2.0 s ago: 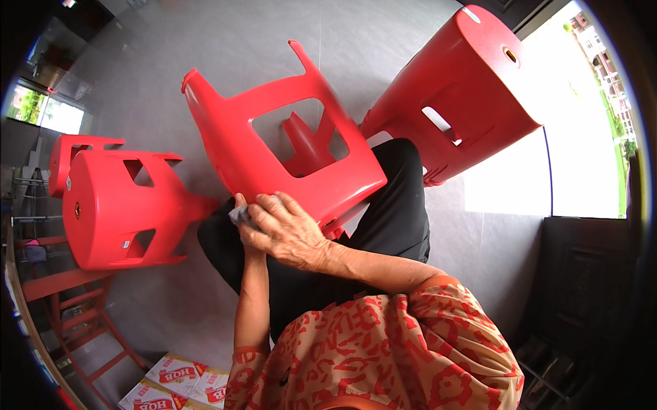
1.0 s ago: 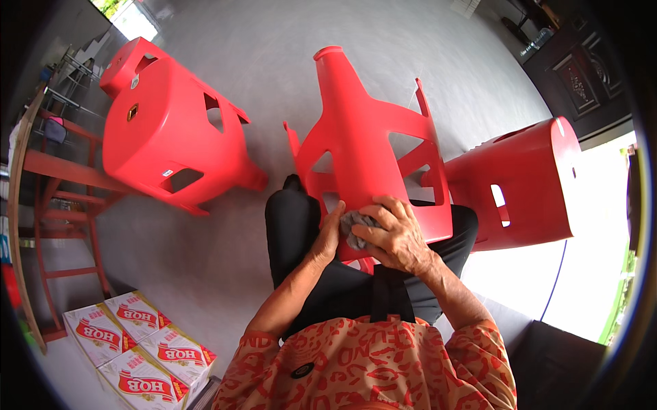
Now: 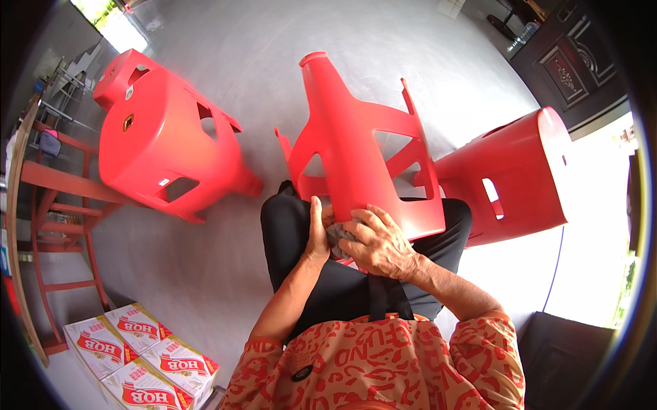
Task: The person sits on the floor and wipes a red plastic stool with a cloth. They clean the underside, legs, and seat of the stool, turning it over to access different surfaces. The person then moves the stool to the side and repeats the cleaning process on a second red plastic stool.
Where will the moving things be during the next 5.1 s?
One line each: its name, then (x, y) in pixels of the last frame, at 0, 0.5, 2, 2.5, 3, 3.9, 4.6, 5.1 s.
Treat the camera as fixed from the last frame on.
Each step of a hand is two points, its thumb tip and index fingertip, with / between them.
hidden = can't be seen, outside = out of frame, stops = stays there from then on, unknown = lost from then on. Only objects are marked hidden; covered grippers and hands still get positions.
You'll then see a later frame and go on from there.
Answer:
grey cleaning cloth: (340, 240) (332, 177) (325, 127) (311, 101) (322, 154) (433, 178) (433, 173) (433, 170)
red plastic stool: (361, 164) (360, 165) (360, 164) (358, 162) (359, 163) (358, 158) (337, 146) (373, 126)
left hand: (311, 198)/(350, 200) (332, 205)/(342, 205) (336, 211)/(336, 230) (343, 212)/(350, 226) (320, 207)/(337, 200) (303, 183)/(316, 181) (261, 160)/(277, 158) (291, 88)/(310, 93)
right hand: (356, 251)/(347, 242) (344, 189)/(333, 169) (335, 140)/(324, 125) (321, 108)/(314, 98) (334, 162)/(326, 149) (439, 181)/(437, 171) (405, 178)/(396, 173) (441, 155)/(430, 146)

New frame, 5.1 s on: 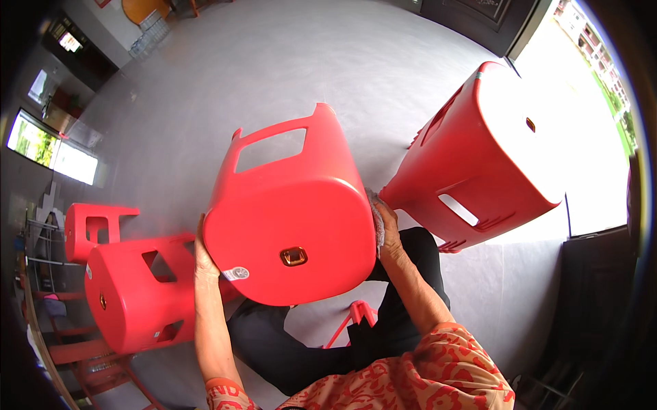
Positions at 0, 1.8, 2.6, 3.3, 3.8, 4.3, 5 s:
grey cleaning cloth: (376, 219) outside (608, 271) (600, 247) (594, 233) (599, 251) (528, 132)
red plastic stool: (289, 213) (315, 320) (586, 203) (553, 165) (535, 192) (546, 211) (454, 128)
left hand: (198, 218)/(218, 209) (113, 269)/(135, 233) unknown
right hand: (377, 199)/(363, 192) outside (615, 254)/(623, 234) (615, 216)/(618, 191) (601, 220)/(599, 203) (608, 245)/(606, 229) (529, 173)/(531, 142)

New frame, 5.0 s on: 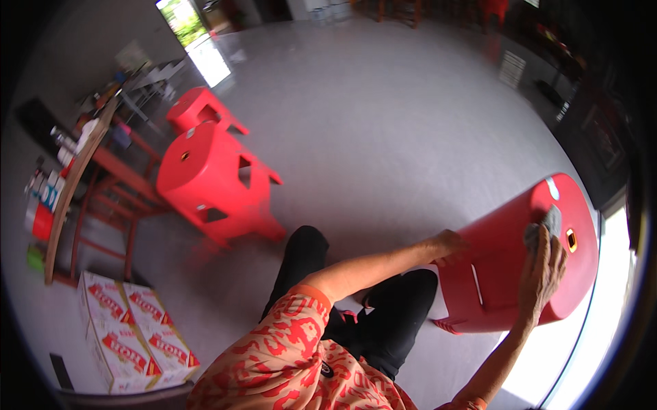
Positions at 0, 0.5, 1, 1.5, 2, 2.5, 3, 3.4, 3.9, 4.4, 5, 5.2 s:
grey cleaning cloth: (544, 228) (428, 216) (316, 201) (273, 156) (271, 153) (253, 159) (273, 100) (437, 107) (459, 182) (420, 234) (425, 248) (399, 234)
red plastic stool: (212, 182) (212, 182) (212, 182) (215, 159) (213, 160) (193, 177) (169, 155) (280, 126) (367, 178) (355, 219) (356, 228) (355, 225)
left hand: (465, 249)/(461, 250) (338, 209)/(338, 212) (193, 207)/(193, 214) (185, 165)/(189, 172) (183, 166)/(192, 168) (157, 189)/(167, 189) (117, 141)/(128, 137) (232, 52)/(240, 57) (315, 161)/(321, 161) (298, 221)/(306, 217) (303, 220)/(301, 213) (335, 233)/(323, 206)
right hand: (535, 257)/(542, 233) (434, 213)/(432, 204) (323, 184)/(312, 188) (269, 144)/(264, 151) (267, 142)/(261, 145) (247, 148)/(241, 152) (261, 91)/(251, 96) (423, 98)/(416, 95) (461, 169)/(448, 160) (424, 223)/(412, 220) (432, 233)/(433, 230) (397, 247)/(407, 229)

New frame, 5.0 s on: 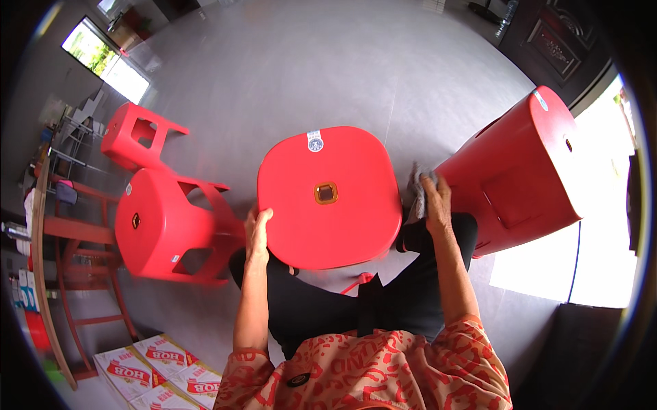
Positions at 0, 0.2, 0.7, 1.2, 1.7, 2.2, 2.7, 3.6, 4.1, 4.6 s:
grey cleaning cloth: (416, 195) (382, 192) (362, 167) (368, 181) (345, 166) (347, 159) (351, 203) (369, 214) (383, 156) (390, 201)
left hand: (267, 212)/(263, 203) (307, 214)/(282, 188) (331, 231)/(306, 196) (331, 227)/(307, 195) (332, 231)/(308, 199) (324, 224)/(307, 203) (291, 213)/(262, 201) (289, 212)/(267, 202) stops
right hand: (419, 176)/(418, 171) (386, 208)/(390, 183) (357, 173)/(351, 151) (365, 205)/(357, 178) (344, 174)/(332, 154) (343, 171)/(330, 153) (350, 217)/(334, 204) (369, 231)/(353, 211) (383, 153)/(392, 137) (391, 202)/(400, 175)

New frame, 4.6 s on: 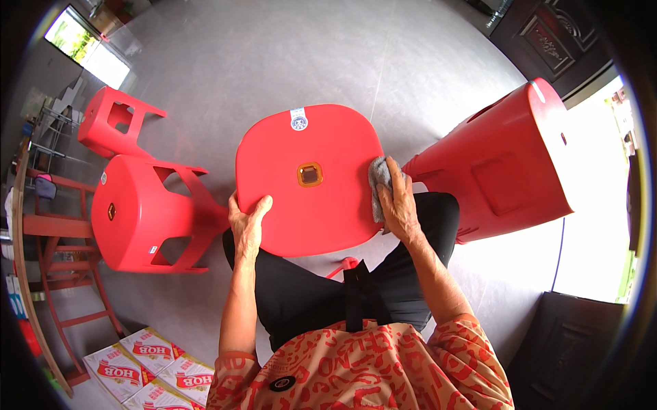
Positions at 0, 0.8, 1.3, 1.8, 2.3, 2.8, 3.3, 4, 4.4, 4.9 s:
grey cleaning cloth: (380, 184) (367, 174) (334, 129) (307, 188) (279, 137) (267, 154) (259, 184) (260, 190) (266, 192) (258, 166)
left hand: (268, 197)/(248, 186) (272, 194)/(248, 184) (275, 197)/(251, 186) (270, 191)/(251, 183) (270, 193)/(255, 185) (259, 189)/(255, 182) (241, 194)/(258, 186) (246, 192)/(254, 186) stops
right hand: (381, 186)/(391, 158) (363, 187)/(359, 161) (330, 137)/(324, 114) (313, 211)/(290, 189) (280, 150)/(265, 129) (272, 173)/(254, 156) (264, 204)/(247, 190) (268, 214)/(247, 200) (274, 209)/(253, 191) (261, 180)/(250, 159)

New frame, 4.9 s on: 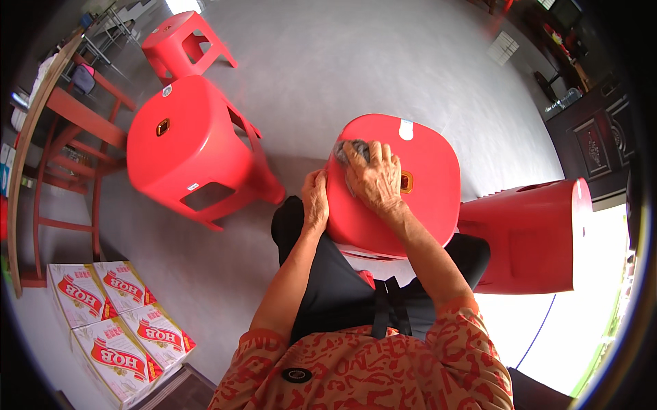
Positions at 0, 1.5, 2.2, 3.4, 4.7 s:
grey cleaning cloth: (353, 154) (382, 168) (353, 149) (370, 123) (354, 146)
left hand: (321, 170)/(327, 171) (326, 170)/(325, 167) (325, 175)/(326, 170) (323, 173)/(329, 172) (349, 183)/(332, 156)
right hand: (349, 167)/(349, 144) (384, 181)/(380, 162) (358, 158)/(349, 142) (368, 134)/(362, 118) (358, 161)/(355, 139)

